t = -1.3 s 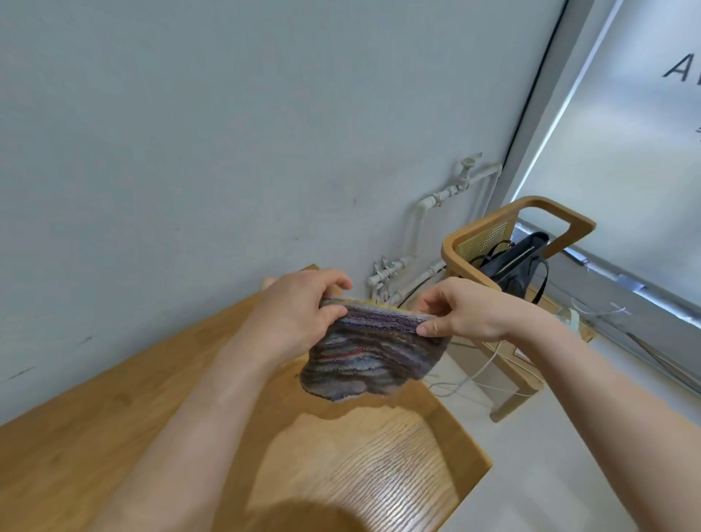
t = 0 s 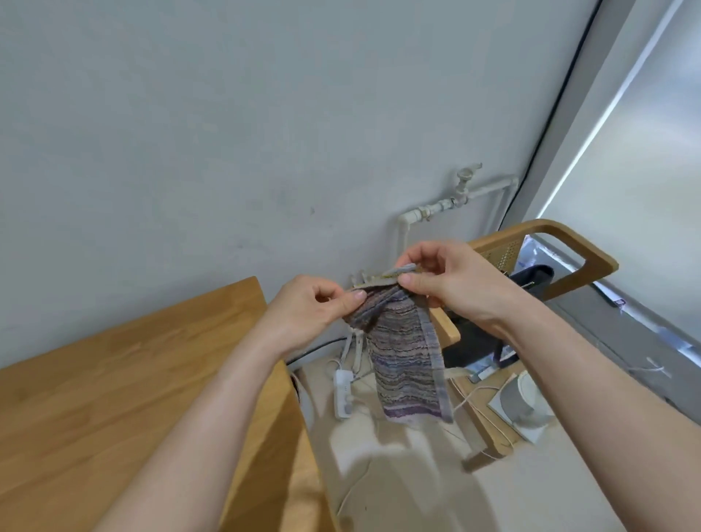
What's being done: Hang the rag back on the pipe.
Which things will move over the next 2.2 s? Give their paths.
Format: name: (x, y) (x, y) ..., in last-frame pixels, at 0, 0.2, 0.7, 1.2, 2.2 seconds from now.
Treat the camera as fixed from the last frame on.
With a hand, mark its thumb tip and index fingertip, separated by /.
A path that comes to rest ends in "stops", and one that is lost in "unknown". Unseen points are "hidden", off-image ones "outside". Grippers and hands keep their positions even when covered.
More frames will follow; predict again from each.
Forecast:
striped rag: (403, 346) (407, 304) (402, 228) (424, 206) (419, 211)
left hand: (369, 288)/(348, 314) (387, 254)/(377, 279) (383, 255)/(384, 249) (395, 212)/(390, 207) (402, 211)/(401, 211)
right hand: (395, 280)/(394, 276) (403, 273)/(400, 262) (410, 184)/(400, 194) (450, 192)/(448, 193) (429, 207)/(428, 205)

